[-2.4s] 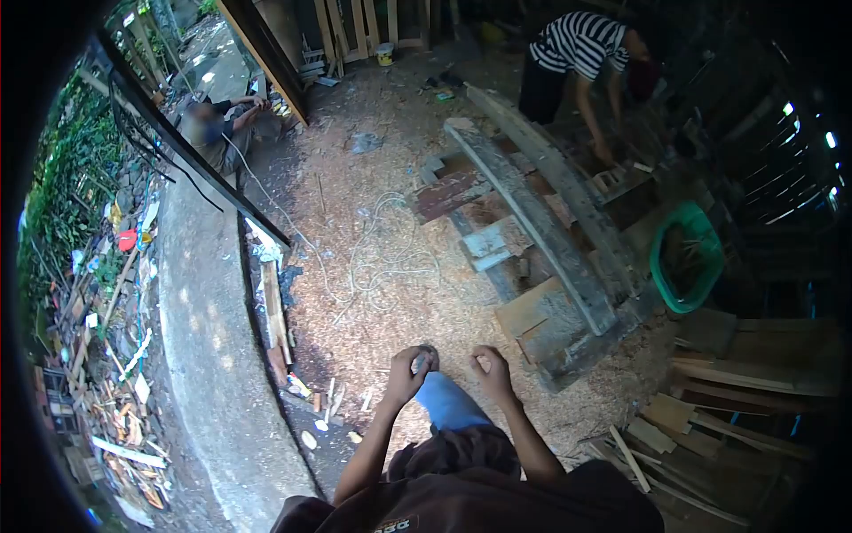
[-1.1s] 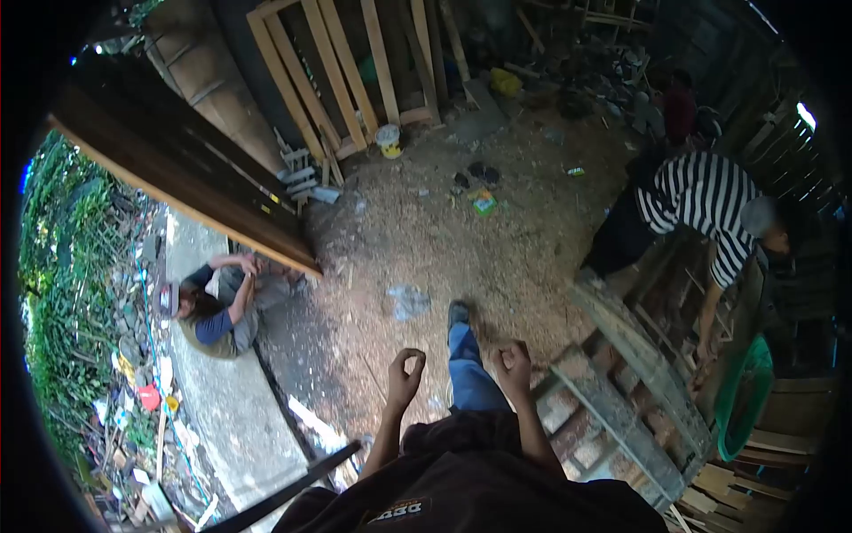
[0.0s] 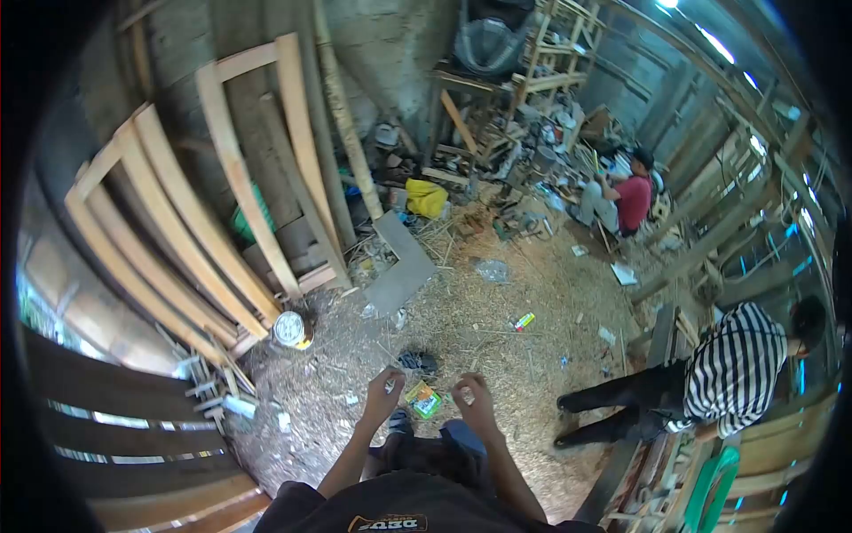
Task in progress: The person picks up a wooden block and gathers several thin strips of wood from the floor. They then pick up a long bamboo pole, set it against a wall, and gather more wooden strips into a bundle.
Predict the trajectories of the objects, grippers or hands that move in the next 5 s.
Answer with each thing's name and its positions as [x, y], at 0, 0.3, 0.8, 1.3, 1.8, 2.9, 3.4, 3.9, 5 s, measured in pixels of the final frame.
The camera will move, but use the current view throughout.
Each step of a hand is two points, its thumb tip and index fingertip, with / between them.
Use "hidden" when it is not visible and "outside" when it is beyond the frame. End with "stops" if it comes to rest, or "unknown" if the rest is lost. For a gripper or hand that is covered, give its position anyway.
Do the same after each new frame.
long bamboo pole: [341, 107] [341, 107] [341, 107] [341, 107] [341, 107] [314, 82] [329, 77] [339, 64] [332, 76]
left hand: [402, 378]/[402, 373] [443, 290]/[441, 289] [458, 196]/[454, 196] [437, 175]/[433, 175] [415, 151]/[413, 153] [346, 96]/[329, 98] [358, 95]/[343, 98] [365, 101]/[350, 100] [364, 101]/[344, 101]
right hand: [451, 392]/[457, 388] [483, 317]/[488, 314] [500, 180]/[498, 176] [468, 164]/[465, 161] [441, 144]/[439, 141] [381, 95]/[378, 93] [380, 84]/[376, 82] [356, 81]/[356, 73] [383, 89]/[380, 85]

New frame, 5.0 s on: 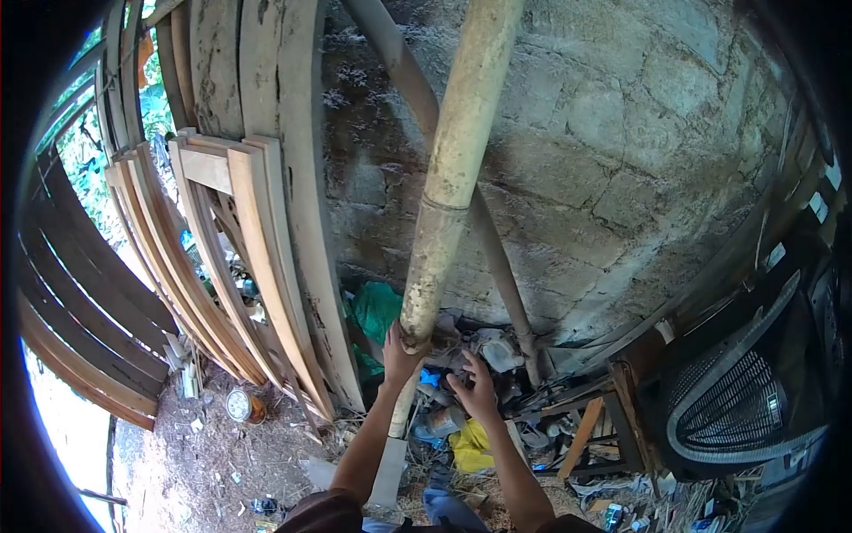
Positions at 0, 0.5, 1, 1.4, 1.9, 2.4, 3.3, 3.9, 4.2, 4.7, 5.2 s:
long bamboo pole: [435, 240] [498, 268] [579, 325] [581, 344] [571, 364] [566, 335] [205, 391] [169, 365] [193, 378] [226, 307] [226, 280]
left hand: [427, 346]/[395, 319] [471, 357]/[443, 335] [512, 398]/[489, 374] [505, 418]/[487, 387] [495, 437]/[480, 404] [471, 453]/[448, 403] [249, 489]/[220, 443] [232, 475]/[203, 432] [235, 470]/[210, 432] [231, 400]/[222, 368] [218, 389]/[212, 366]
right hand: [447, 377]/[465, 351] [479, 356]/[497, 329] [530, 363]/[560, 347] [529, 383]/[551, 366] [521, 409]/[554, 390] [499, 420]/[550, 373] [172, 459]/[184, 426] [144, 453]/[150, 412] [161, 447]/[172, 410] [176, 355]/[195, 336] [187, 322]/[214, 309]

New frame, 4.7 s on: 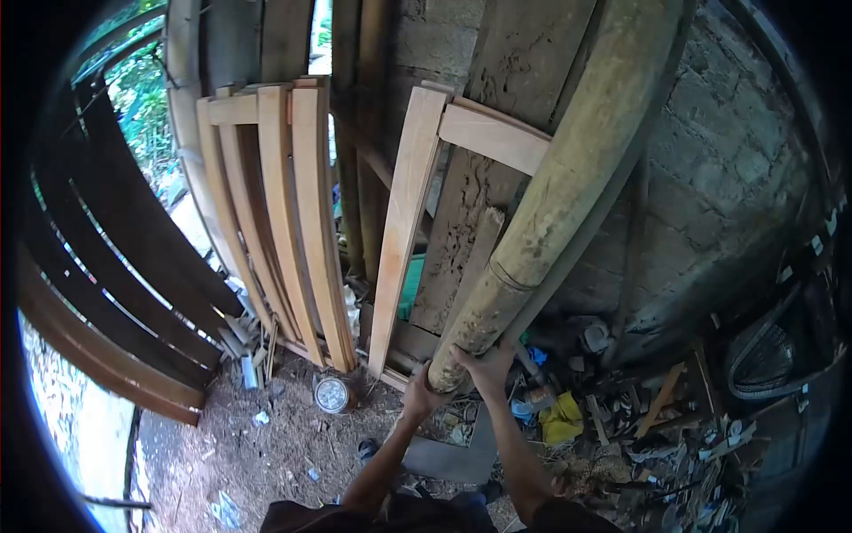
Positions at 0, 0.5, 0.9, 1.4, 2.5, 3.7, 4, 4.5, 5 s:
long bamboo pole: [503, 286] [481, 267] [470, 264] [463, 271] [479, 442] stops
left hand: [456, 387]/[434, 355] [429, 380]/[413, 354] [440, 350]/[423, 325] [433, 340]/[414, 312] [445, 406]/[443, 395] [538, 518]/[543, 507] [540, 531]/[545, 521] [573, 530]/[573, 519] [572, 526]/[571, 515]
right hand: [456, 344]/[486, 318] [436, 304]/[476, 288] [454, 322]/[482, 301] [429, 314]/[463, 292] [494, 392]/[511, 374] outside outside outside/[605, 523] [593, 527]/[603, 510]

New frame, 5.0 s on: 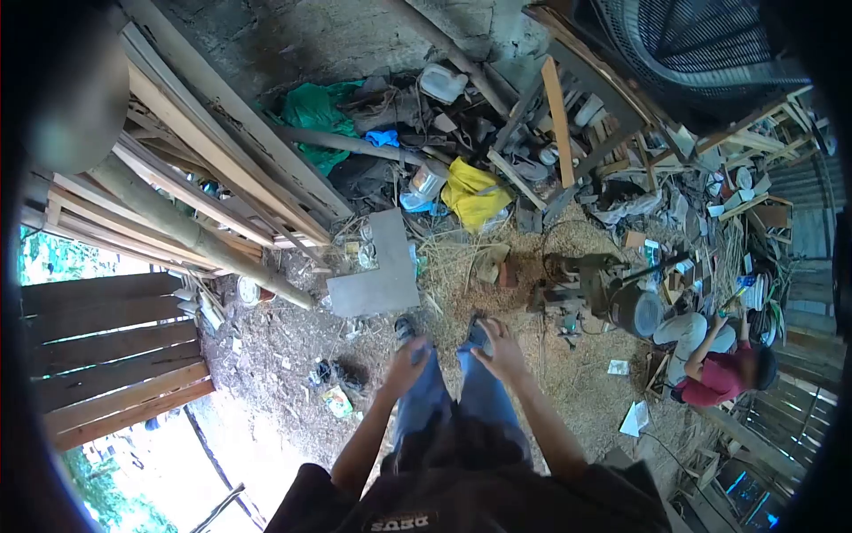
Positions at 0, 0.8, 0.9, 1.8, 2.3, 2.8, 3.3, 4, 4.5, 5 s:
bundle of thin wood strips: [450, 256] [450, 256] [450, 256] [450, 265] [459, 276] [455, 275] [451, 274] [446, 263] [451, 274] [450, 273]
left hand: [428, 352]/[424, 334] [423, 278]/[422, 264] [419, 277]/[419, 264] [423, 264]/[424, 253] [441, 285]/[441, 257] [441, 280]/[445, 269] [438, 277]/[441, 270] [427, 266]/[434, 258] [434, 275]/[439, 267] [441, 284]/[444, 262]
right hand: [473, 351]/[483, 319] [434, 272]/[436, 242] [436, 271]/[437, 246] [459, 272]/[458, 263] [453, 278]/[449, 272] [457, 279]/[454, 271] [454, 274]/[452, 267] [451, 264]/[450, 257] [462, 274]/[461, 253] [450, 274]/[449, 269]

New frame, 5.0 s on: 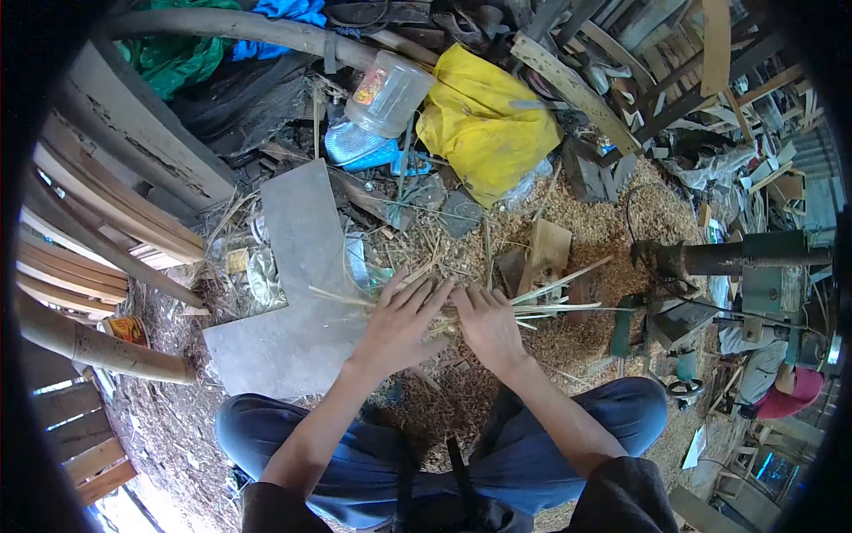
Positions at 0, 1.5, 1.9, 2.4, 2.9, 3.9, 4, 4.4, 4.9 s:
bundle of thin wood strips: [459, 306] [391, 267] [401, 271] [385, 260] [378, 260] [322, 258] [338, 265] [353, 270] [375, 257]
short flat wood slat: [487, 253] [487, 253] [487, 253] [456, 264] [438, 278] [359, 275] [362, 283] [365, 294] [445, 287]
left hand: [447, 343]/[455, 279] [388, 281]/[368, 264] [390, 289]/[379, 284] [373, 284]/[362, 282] [371, 280]/[359, 280] [318, 289]/[308, 280] [330, 294]/[318, 283] [340, 308]/[333, 297] [361, 304]/[353, 280]
right hand: [464, 310]/[461, 297] [475, 318]/[476, 274] [473, 321]/[480, 285] [463, 322]/[461, 293] [456, 329]/[460, 280] [402, 312]/[387, 273] [401, 313]/[389, 280] [408, 316]/[410, 305] [481, 317]/[485, 304]

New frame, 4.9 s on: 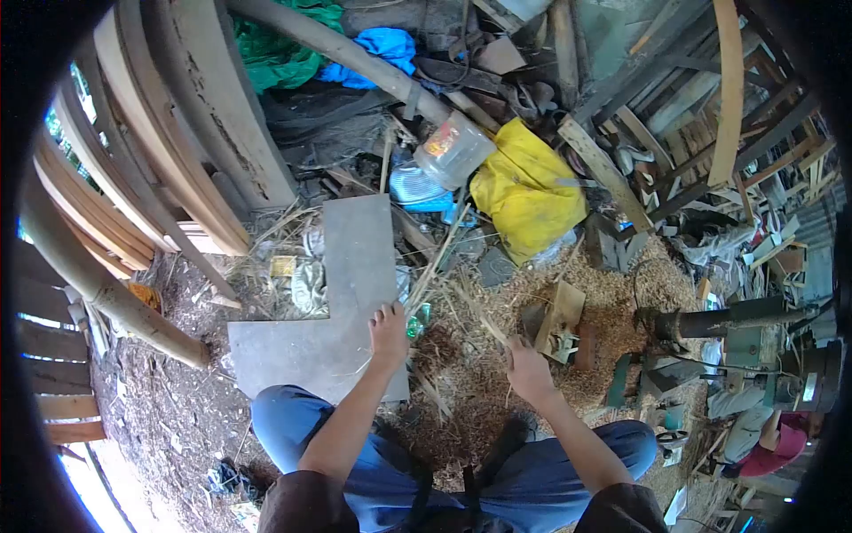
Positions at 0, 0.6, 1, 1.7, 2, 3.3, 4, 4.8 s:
bundle of thin wood strips: [419, 290] [416, 301] [417, 302] [469, 314] [491, 322] [486, 345] [487, 347] [459, 310]
short flat wood slat: [487, 322] [494, 304] [477, 314] [510, 292] [528, 287] hidden hidden hidden
left hand: [398, 330]/[396, 307] [400, 336]/[398, 317] [401, 335]/[400, 318] [474, 337]/[453, 325] [486, 348]/[473, 331] [471, 356]/[488, 335] [472, 355]/[481, 342] [432, 319]/[442, 303]
right hand: [507, 354]/[511, 343] [504, 348]/[507, 341] [494, 351]/[497, 346] [505, 341]/[507, 337] [498, 332]/[500, 325] [494, 361]/[497, 347] [507, 361]/[506, 343] [496, 346]/[498, 316]

